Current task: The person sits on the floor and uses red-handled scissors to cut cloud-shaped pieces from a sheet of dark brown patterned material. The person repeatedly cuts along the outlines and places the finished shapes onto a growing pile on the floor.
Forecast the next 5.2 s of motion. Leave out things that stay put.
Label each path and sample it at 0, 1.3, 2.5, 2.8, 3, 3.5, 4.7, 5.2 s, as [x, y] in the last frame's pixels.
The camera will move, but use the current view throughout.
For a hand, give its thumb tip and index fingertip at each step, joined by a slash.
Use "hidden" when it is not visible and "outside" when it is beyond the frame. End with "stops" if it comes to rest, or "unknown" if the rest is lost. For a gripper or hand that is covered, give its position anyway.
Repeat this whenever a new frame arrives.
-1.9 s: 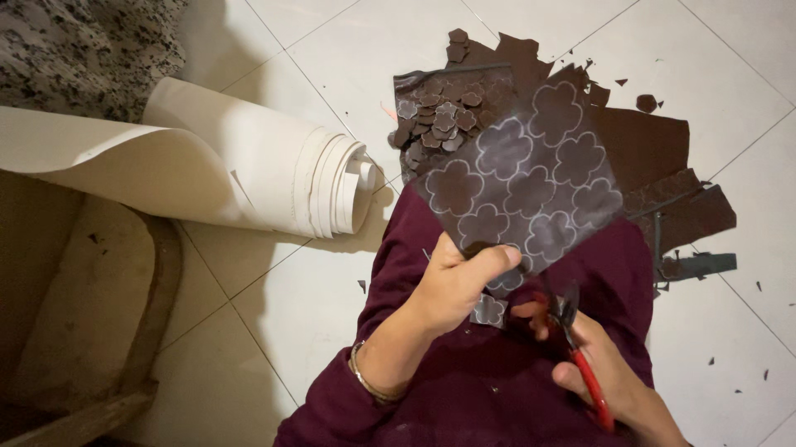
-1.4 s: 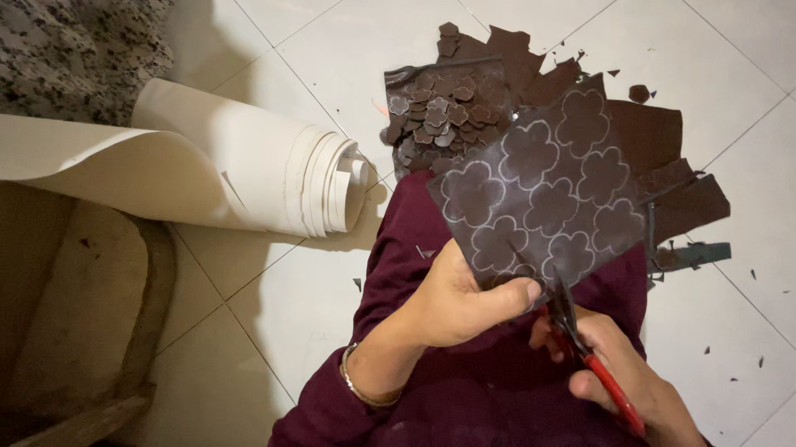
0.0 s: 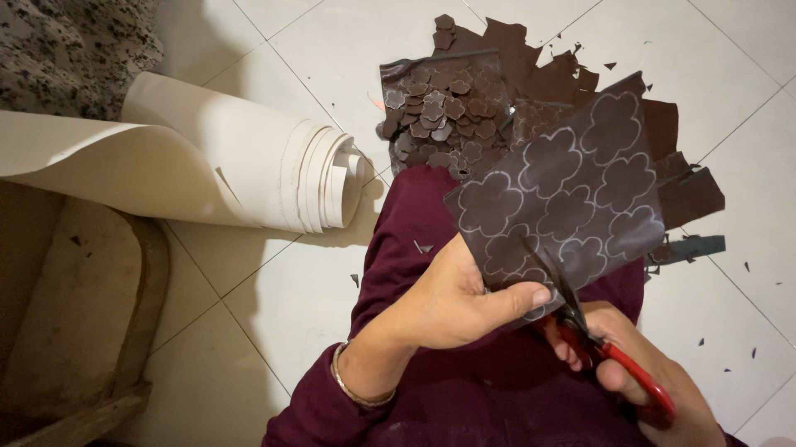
red-handled scissors: [585, 333] [580, 329] [585, 321] [586, 318] [587, 320] [582, 323] [571, 315] [571, 325]
brown sheet with flower outlines: [560, 202] [553, 204] [575, 206] [579, 205] [586, 208] [592, 220] [590, 233] [583, 225]
left hand: [542, 295]/[544, 261] [556, 305]/[550, 300] [555, 310]/[555, 288] [552, 315]/[554, 292] [551, 316]/[554, 287] [550, 324]/[562, 286] [549, 319]/[557, 284] [542, 262]/[557, 177]
right hand: [624, 370]/[566, 360] [602, 363]/[537, 328] [600, 357]/[560, 341] [604, 351]/[561, 333] [601, 350]/[560, 330] [601, 354]/[558, 340] [597, 342]/[536, 335] [593, 352]/[538, 342]

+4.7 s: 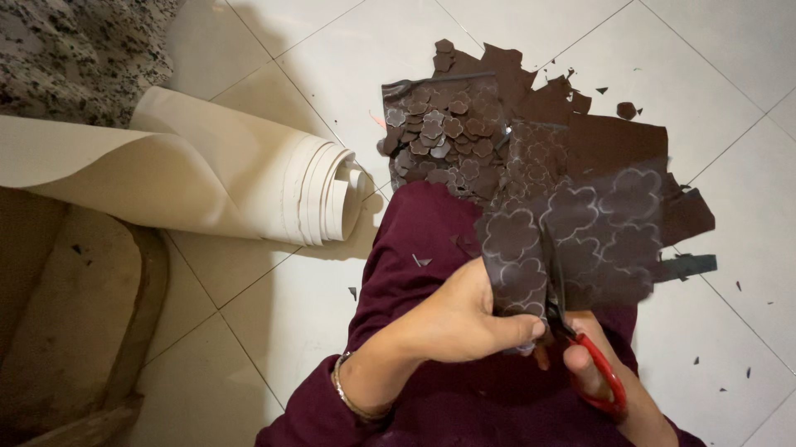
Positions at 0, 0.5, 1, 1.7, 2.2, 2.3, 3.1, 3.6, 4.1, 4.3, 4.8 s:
red-handled scissors: [566, 328] [565, 337] [563, 337] [562, 330] [554, 327] [551, 323] [536, 302] [527, 275] [566, 225] [515, 245] [471, 275]
brown sheet with flower outlines: [582, 246] [575, 237] [580, 244] [580, 249] [582, 256] [583, 256] [568, 250] [528, 183] stops
brown flower-patterned strip: hidden hidden hidden hidden hidden hidden [496, 281] [474, 259] [483, 211] [446, 193] [452, 185]
left hand: [544, 328]/[551, 295] [536, 271]/[550, 192] [538, 285]/[555, 195] [525, 284]/[548, 196] [526, 287]/[546, 195] [523, 285]/[540, 195] [515, 271]/[516, 187] [466, 228]/[477, 205] [447, 220]/[452, 205] [435, 213]/[429, 202] [440, 207]/[446, 199]
right hand: [590, 353]/[532, 349] [587, 364]/[534, 355] [574, 360]/[529, 345] [571, 358]/[535, 348] [563, 349]/[526, 336] [555, 346]/[531, 342] [546, 327]/[540, 341] [520, 290]/[507, 310] [535, 235]/[521, 238] [502, 251]/[484, 262] [466, 292]/[467, 279]

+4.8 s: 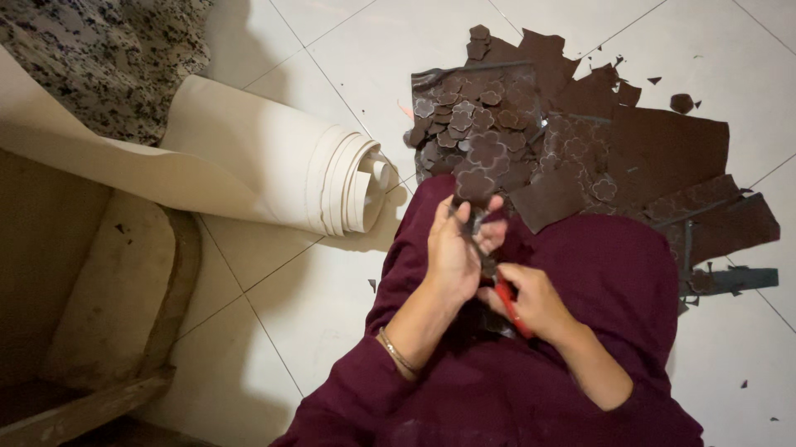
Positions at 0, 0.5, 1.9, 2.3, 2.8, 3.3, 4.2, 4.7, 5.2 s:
red-handled scissors: [493, 276] [486, 264] [499, 254] [494, 253] [537, 208] [566, 203] [722, 233] [716, 237] [659, 245]
brown flower-patterned strip: [476, 181] [469, 175] [470, 199] [465, 180] [467, 238] [486, 209] [559, 256] [542, 265] [496, 231]
left hand: [462, 204]/[469, 196] [455, 196]/[457, 188] [475, 209]/[467, 191] [453, 204]/[445, 189] [457, 250]/[459, 240] [459, 222]/[461, 206] [541, 279]/[543, 192] [545, 291]/[551, 225] [518, 236]/[520, 192]
right hand: [486, 293]/[488, 280] [491, 282]/[494, 255] [515, 288]/[486, 257] [506, 282]/[478, 256] [565, 199]/[504, 209] [568, 210]/[540, 202] [630, 287]/[660, 242] [619, 285]/[658, 242] [605, 292]/[626, 238]

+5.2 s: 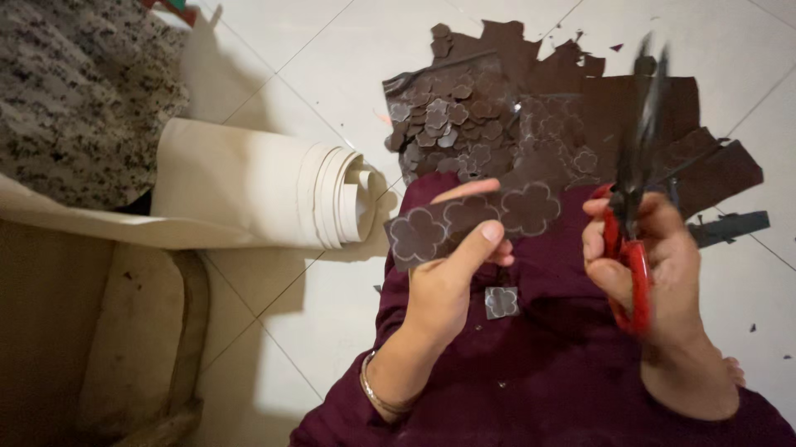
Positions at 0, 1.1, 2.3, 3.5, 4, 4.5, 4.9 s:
red-handled scissors: [627, 211] [542, 286] [537, 288] [532, 285] [535, 286] [539, 290] [545, 286]
brown flower-patterned strip: [473, 223] [485, 222] [484, 227] [482, 233] [483, 235] stops
left hand: [492, 225]/[489, 184] [498, 235]/[479, 187] [493, 239]/[473, 199] [493, 245]/[472, 209] stops
right hand: [585, 263]/[597, 210] [552, 341]/[515, 273] [543, 339]/[508, 264] [540, 332]/[502, 257] [543, 332]/[509, 267] [547, 335]/[515, 282] [554, 332]/[523, 285]

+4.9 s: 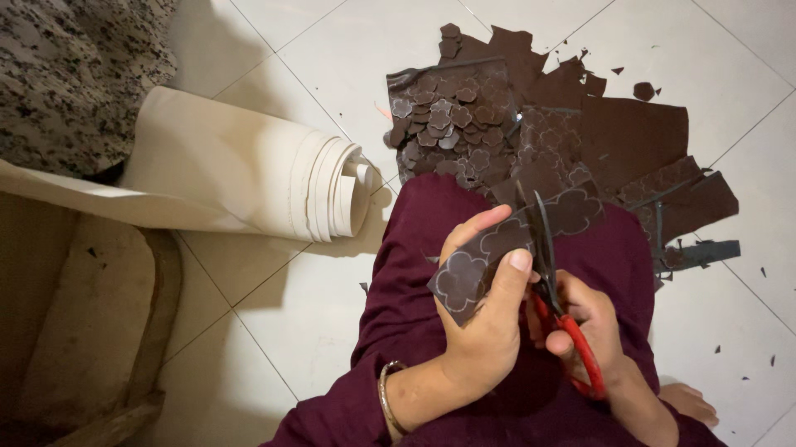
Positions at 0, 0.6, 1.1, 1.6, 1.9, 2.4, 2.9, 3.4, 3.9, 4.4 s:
brown flower-patterned strip: [507, 245] [496, 244] [487, 238] [472, 232] [474, 231] [484, 234] [482, 240] stops
small brown flower piece: hidden hidden hidden hidden hidden [576, 215] [568, 224] [581, 230] [597, 236] [589, 242]
left hand: [519, 256]/[500, 212] [509, 253]/[496, 210] [497, 249]/[487, 205] [502, 241]/[494, 195] [510, 248]/[481, 188] [516, 253]/[481, 187] [514, 262]/[479, 189] stops
right hand: [563, 345]/[526, 295] [566, 339]/[534, 299] [568, 333]/[544, 311] [593, 351]/[535, 316] [633, 361]/[544, 326] [625, 360]/[535, 322] [619, 373]/[538, 331] [609, 378]/[524, 323] [599, 375]/[520, 314] [561, 322]/[529, 322]

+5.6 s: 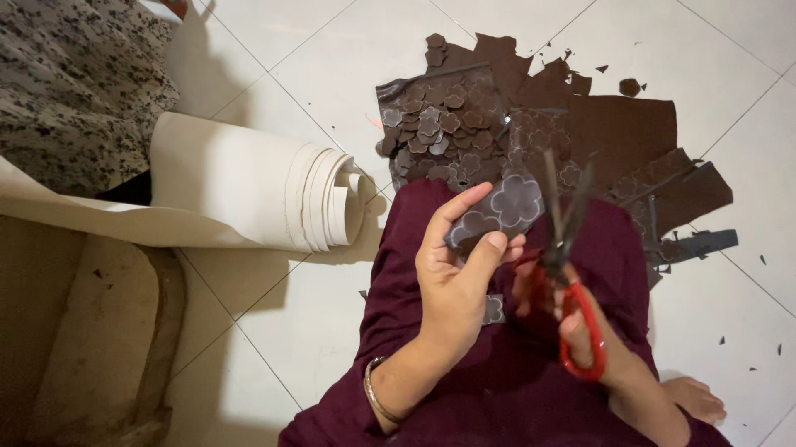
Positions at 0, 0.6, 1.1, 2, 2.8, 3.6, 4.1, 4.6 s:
red-handled scissors: [558, 267] [544, 299] [546, 303] [553, 304] [559, 293] [582, 256] [551, 236] [585, 232]
brown flower-patterned strip: [495, 216] [517, 227] [515, 232] [502, 240] [489, 235] [462, 200] [440, 173] hidden
small brown flower piece: hidden hidden hidden [562, 220] [563, 219] [514, 227] stops
left hand: [496, 235]/[485, 190] [520, 252]/[506, 196] [520, 256]/[484, 189] [520, 260]/[482, 190] [509, 254]/[474, 182] [480, 213]/[464, 173] [437, 184]/[436, 157] [484, 190]/[488, 171]
right hand: [573, 323]/[528, 266] [570, 359]/[507, 296] [588, 366]/[516, 300] [596, 361]/[524, 304] [572, 332]/[542, 312] [627, 292]/[555, 281] [585, 223]/[536, 255] [609, 231]/[574, 245]

